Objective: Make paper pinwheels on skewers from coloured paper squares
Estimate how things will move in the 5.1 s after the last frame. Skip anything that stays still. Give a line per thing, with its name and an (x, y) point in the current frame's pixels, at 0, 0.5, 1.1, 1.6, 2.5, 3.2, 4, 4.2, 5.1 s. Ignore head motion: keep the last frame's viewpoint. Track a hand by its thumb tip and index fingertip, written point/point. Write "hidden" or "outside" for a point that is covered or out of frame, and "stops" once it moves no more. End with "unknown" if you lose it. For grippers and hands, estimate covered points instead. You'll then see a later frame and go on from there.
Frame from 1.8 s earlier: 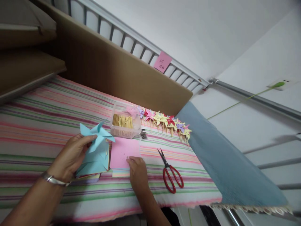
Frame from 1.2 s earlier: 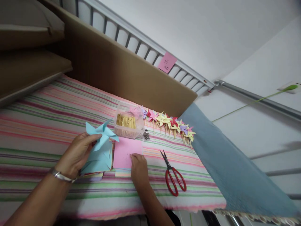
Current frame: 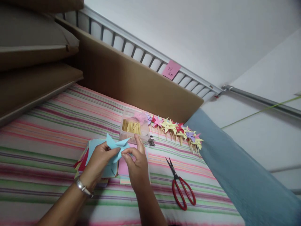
light blue paper pinwheel: (118, 148) (120, 149) (121, 149) (121, 149) (122, 153) (123, 153) (123, 153) (123, 152) (112, 147)
left hand: (122, 147)/(122, 145) (125, 149)/(126, 145) (126, 150)/(126, 149) (127, 150)/(127, 150) (128, 153)/(129, 151) (128, 154)/(130, 148) (128, 153)/(128, 153) (128, 153)/(129, 150) (116, 146)/(114, 147)
right hand: (125, 154)/(121, 155) (126, 153)/(123, 153) (127, 154)/(125, 154) (127, 153)/(125, 154) (128, 154)/(128, 156) (129, 153)/(130, 156) (128, 154)/(129, 157) (128, 153)/(129, 154) (147, 163)/(144, 162)

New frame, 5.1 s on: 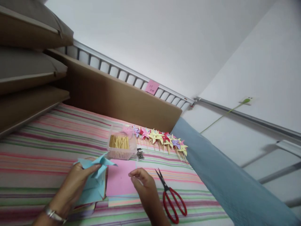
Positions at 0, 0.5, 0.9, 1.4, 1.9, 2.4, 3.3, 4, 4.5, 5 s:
light blue paper pinwheel: (98, 165) (85, 154) (86, 152) (115, 189) hidden hidden hidden hidden hidden hidden
left hand: (102, 164)/(101, 166) (88, 154)/(86, 156) (89, 153)/(86, 158) (115, 187)/(115, 190) unknown
right hand: (133, 176)/(130, 176) (116, 136)/(116, 136) unknown

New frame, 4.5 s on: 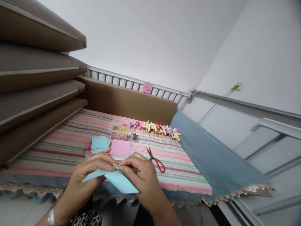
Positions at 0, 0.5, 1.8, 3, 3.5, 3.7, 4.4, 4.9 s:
wooden skewer: (126, 168) (122, 167) (120, 168) stops

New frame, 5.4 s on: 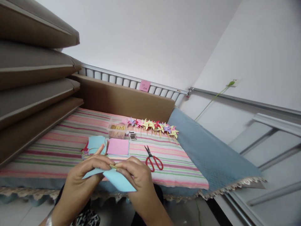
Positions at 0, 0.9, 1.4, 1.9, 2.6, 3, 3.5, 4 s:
light blue paper pinwheel: (112, 177) (111, 176) (109, 178) (108, 177) (115, 163) (114, 159) (119, 157) (121, 152)
wooden skewer: (116, 167) (117, 167) (116, 168) (116, 168) (120, 173) (122, 174) (127, 169) (129, 167)
left hand: (106, 169)/(108, 170) (106, 169)/(107, 170) (104, 170)/(105, 172) (105, 169)/(106, 172) (114, 158)/(112, 149) (114, 156)/(112, 149) (106, 150)/(113, 139) (108, 153)/(112, 151)
right hand: (118, 168)/(110, 167) (117, 169)/(110, 165) (117, 170)/(110, 165) (117, 171)/(109, 167) (122, 170)/(114, 167) (123, 176)/(125, 180) (127, 172)/(129, 176) (130, 168)/(130, 172)

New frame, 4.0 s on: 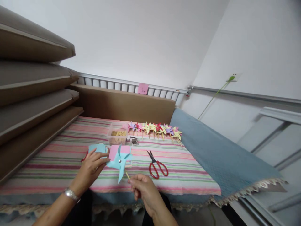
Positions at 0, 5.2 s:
light blue paper pinwheel: (119, 161) (131, 127)
left hand: (106, 163)/(111, 161) (135, 162)/(138, 162)
right hand: (129, 179)/(130, 183) (141, 162)/(139, 163)

